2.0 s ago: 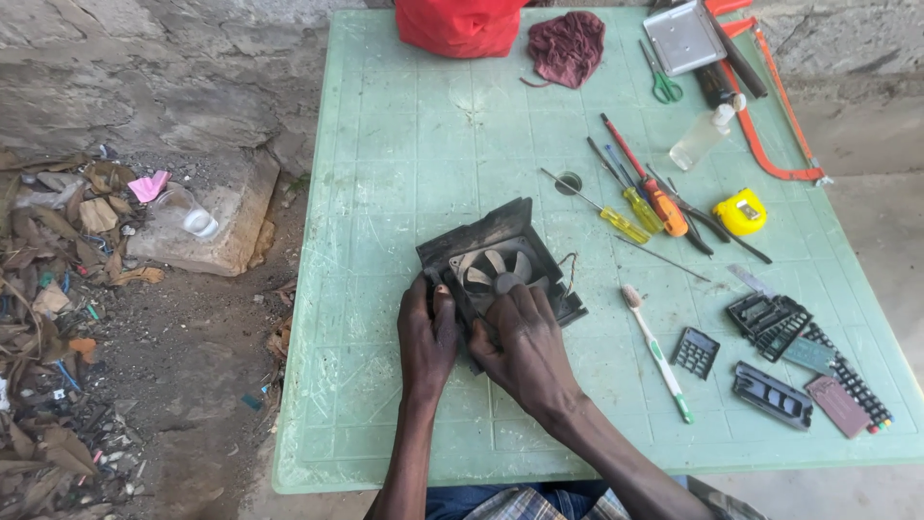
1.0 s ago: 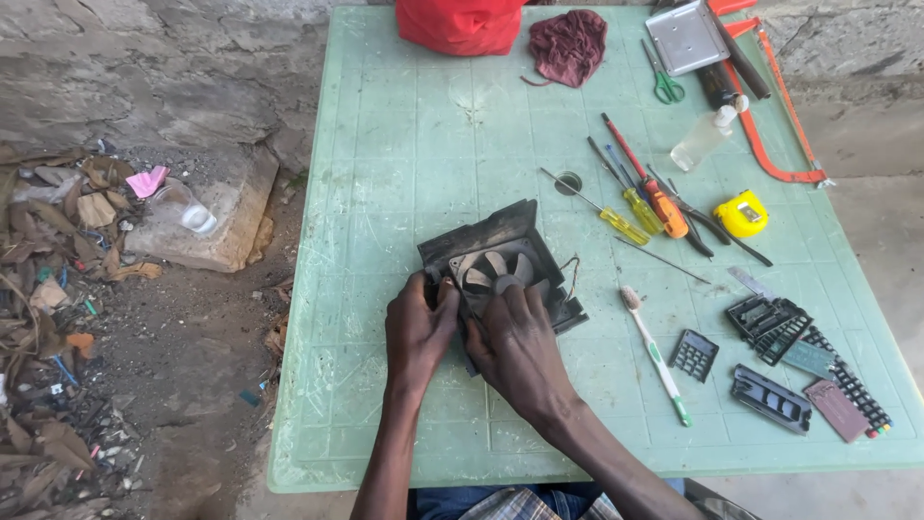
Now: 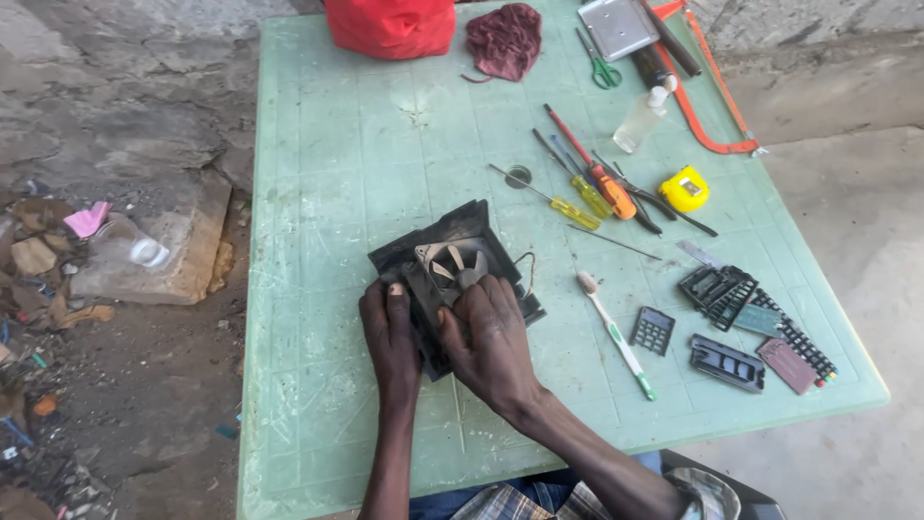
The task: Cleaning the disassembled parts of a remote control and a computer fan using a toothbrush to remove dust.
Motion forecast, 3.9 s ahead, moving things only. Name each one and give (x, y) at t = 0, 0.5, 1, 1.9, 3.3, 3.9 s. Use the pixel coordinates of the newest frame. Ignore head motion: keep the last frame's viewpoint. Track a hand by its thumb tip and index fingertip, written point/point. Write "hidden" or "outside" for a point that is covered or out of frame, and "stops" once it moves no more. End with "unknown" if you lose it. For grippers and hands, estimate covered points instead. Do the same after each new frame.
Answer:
black computer fan: (465, 274) (486, 265) (537, 258) (579, 229) (668, 298) (530, 308)
black plastic fan housing: (445, 277) (444, 294) (463, 291) (459, 292) (365, 197) (369, 194)
left hand: (393, 283)/(398, 277) (400, 279)/(400, 274) (424, 288)/(400, 275) (414, 298)/(388, 286) (308, 212)/(306, 226) (458, 392)/(460, 299)
right hand: (442, 311)/(463, 323) (519, 260)/(504, 287) (590, 231)/(568, 244) (651, 227)/(635, 215) (773, 306)/(740, 297) (521, 388)/(514, 375)

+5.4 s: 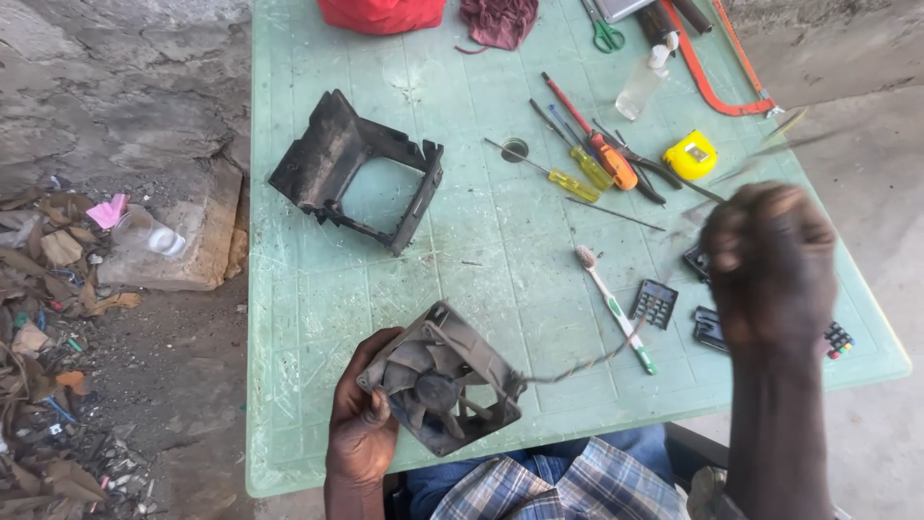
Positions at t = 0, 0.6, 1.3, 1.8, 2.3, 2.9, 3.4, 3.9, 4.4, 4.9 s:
black computer fan: (440, 381) (483, 365) (489, 80) (478, 109) (484, 124) stops
black plastic fan housing: (358, 173) (358, 173) (358, 173) (358, 173) (397, 180) (466, 284) (466, 302) (502, 298) (498, 290) (496, 291)
white and green toothbrush: (616, 309) (616, 309) (616, 309) (616, 309) (616, 309) (616, 309) (616, 309) (604, 296) (571, 341) (532, 298)
left hand: (386, 396)/(399, 329) (430, 384)/(437, 314) (363, 395)/(368, 356) (347, 402)/(354, 365) (328, 386)/(325, 349) (458, 356)/(391, 253) (455, 348)/(411, 272) (434, 324)/(430, 281) (444, 281)/(452, 251) (438, 278)/(448, 248)
right hand: (779, 188)/(747, 213) (541, 406)/(515, 337) (530, 70)/(511, 92) (496, 118)/(518, 144) (462, 189)/(450, 196) (513, 289)/(502, 279) (520, 313)/(525, 286) (621, 317)/(627, 314) (582, 365)/(583, 345) (544, 324)/(534, 315)

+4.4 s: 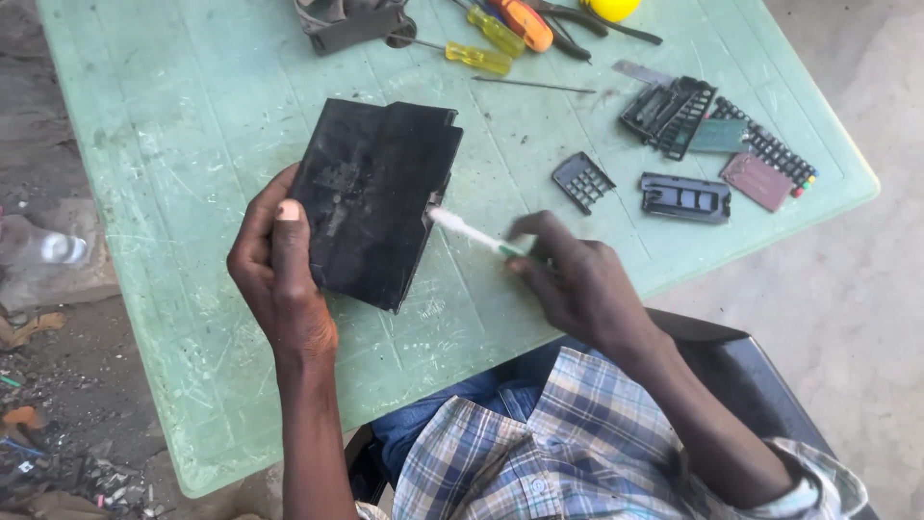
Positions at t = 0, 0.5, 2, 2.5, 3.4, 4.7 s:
black plastic fan housing: (375, 199) (374, 201) (359, 177) (320, 209) (306, 218) (346, 210)
white and green toothbrush: (494, 244) (445, 205) (426, 278) (398, 247) (347, 294) (369, 291)
left hand: (293, 203)/(304, 163) (286, 201)/(299, 160) (264, 166)/(279, 142) (197, 208)/(230, 171) (196, 248)/(201, 197) (236, 218)/(270, 174)
right hand: (512, 269)/(510, 245) (466, 232)/(454, 224) (465, 313)/(457, 315) (421, 281)/(405, 252) (372, 316)/(367, 329) (377, 303)/(359, 293)

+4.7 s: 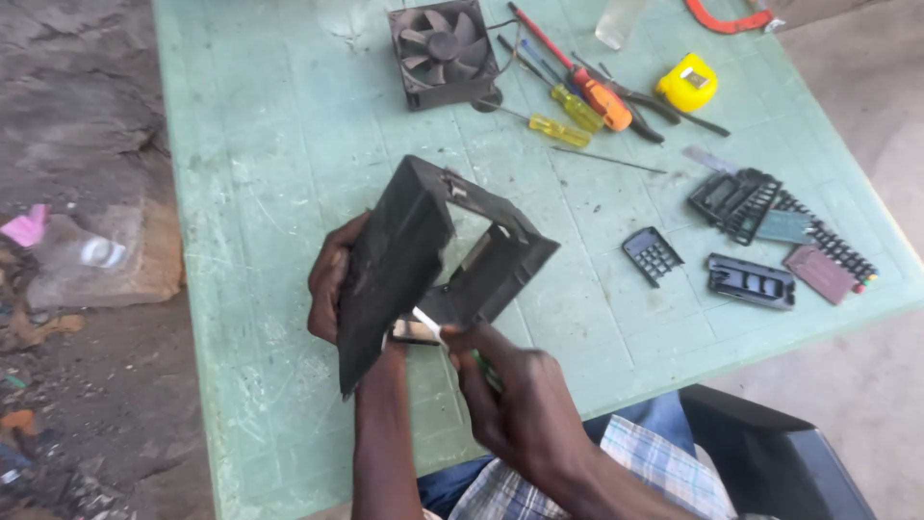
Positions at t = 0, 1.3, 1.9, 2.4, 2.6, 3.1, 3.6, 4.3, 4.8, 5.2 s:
black plastic fan housing: (433, 260) (510, 215) (509, 217) (498, 213) (491, 198) (490, 212) (505, 220) (493, 214) (486, 215) (449, 248)
white and green toothbrush: (455, 342) (524, 273) (519, 219) (522, 238) (530, 229) (529, 278) (481, 294) (507, 332) (497, 339) (493, 353)
left hand: (333, 257)/(366, 218) (527, 172)/(500, 149) (521, 163)/(496, 144) (523, 171)/(505, 145) (523, 177)/(508, 152) (510, 152)/(488, 99) (531, 168)/(515, 126) (510, 157)/(490, 138) (498, 158)/(484, 142) (417, 210)/(419, 177)
right hand: (462, 356)/(442, 343) (552, 283)/(530, 283) (558, 235)/(545, 230) (565, 272)/(544, 265) (571, 261)/(540, 244) (568, 290)/(547, 281) (514, 315)/(497, 304) (535, 356)/(518, 351) (529, 362)/(507, 363) (527, 381)/(504, 367)

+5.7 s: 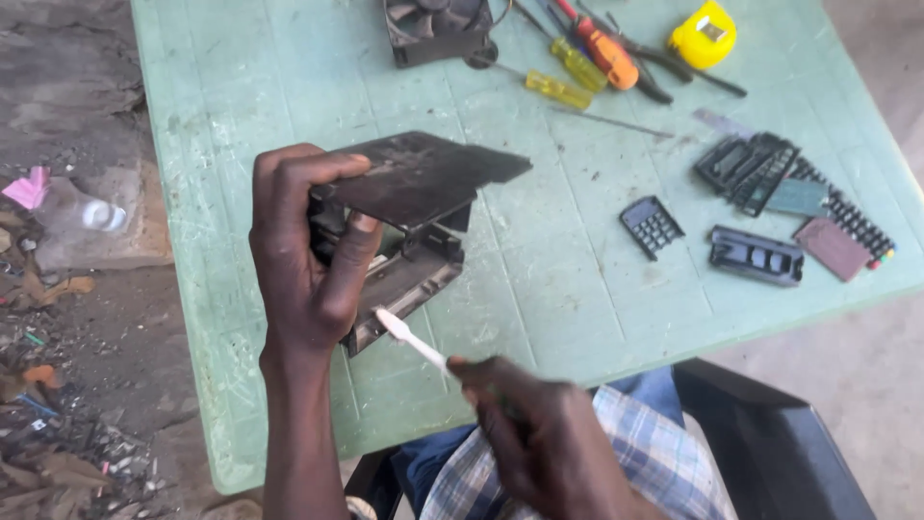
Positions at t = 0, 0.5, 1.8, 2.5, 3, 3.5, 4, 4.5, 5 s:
black plastic fan housing: (404, 224) (391, 225) (351, 234) (374, 243) (390, 230) (352, 232) (338, 157) (357, 175) (381, 245)
white and green toothbrush: (433, 357) (442, 386) (417, 358) (414, 335) (466, 324) (616, 227) (599, 256) (607, 255) (613, 249)
left hand: (366, 212)/(360, 168) (345, 223)/(333, 177) (283, 285)/(261, 245) (340, 301)/(309, 262) (346, 280)/(333, 241) (257, 244)/(266, 231) (313, 230)/(292, 178) (340, 222)/(246, 177) (285, 216)/(296, 279)
right hand: (478, 397)/(448, 372) (475, 405)/(449, 400) (458, 403)/(433, 367) (487, 383)/(420, 340) (526, 377)/(482, 335) (665, 264)/(638, 232) (640, 294)/(613, 269) (647, 293)/(619, 269) (660, 298)/(633, 265)

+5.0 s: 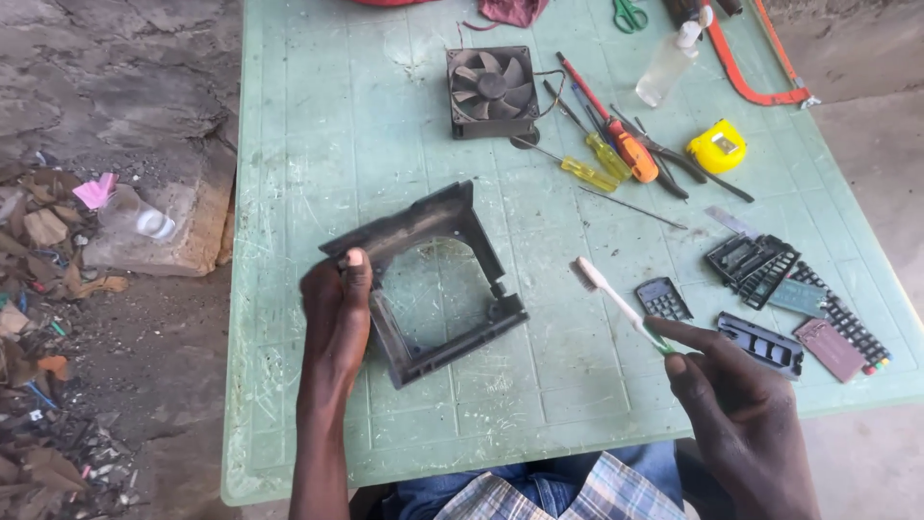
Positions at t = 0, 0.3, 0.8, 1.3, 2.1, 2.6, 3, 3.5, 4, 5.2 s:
black plastic fan housing: (429, 282) (415, 263) (419, 261) (425, 286) (486, 253) (496, 259) (495, 261) (495, 262) (499, 258) (518, 256)
white and green toothbrush: (631, 313) (607, 288) (444, 220) (399, 230) (485, 252) (530, 264) (496, 318) (499, 295) (477, 271) (472, 321)
left hand: (357, 246)/(351, 301) (395, 289)/(318, 239) (378, 280)/(332, 224) (377, 293)/(369, 214) (547, 294)/(405, 225) (511, 237)/(507, 177) (507, 229)/(507, 176) (505, 230)/(505, 183) (504, 225)/(509, 179) (508, 224)/(513, 181)
right hand: (670, 361)/(647, 329) (651, 324)/(631, 300) (494, 217)/(485, 229) (452, 209)/(434, 217) (535, 342)/(506, 329) (576, 297)/(548, 267) (535, 342)/(516, 326) (545, 321)/(527, 330) (504, 353)/(487, 283) (521, 365)/(480, 326)

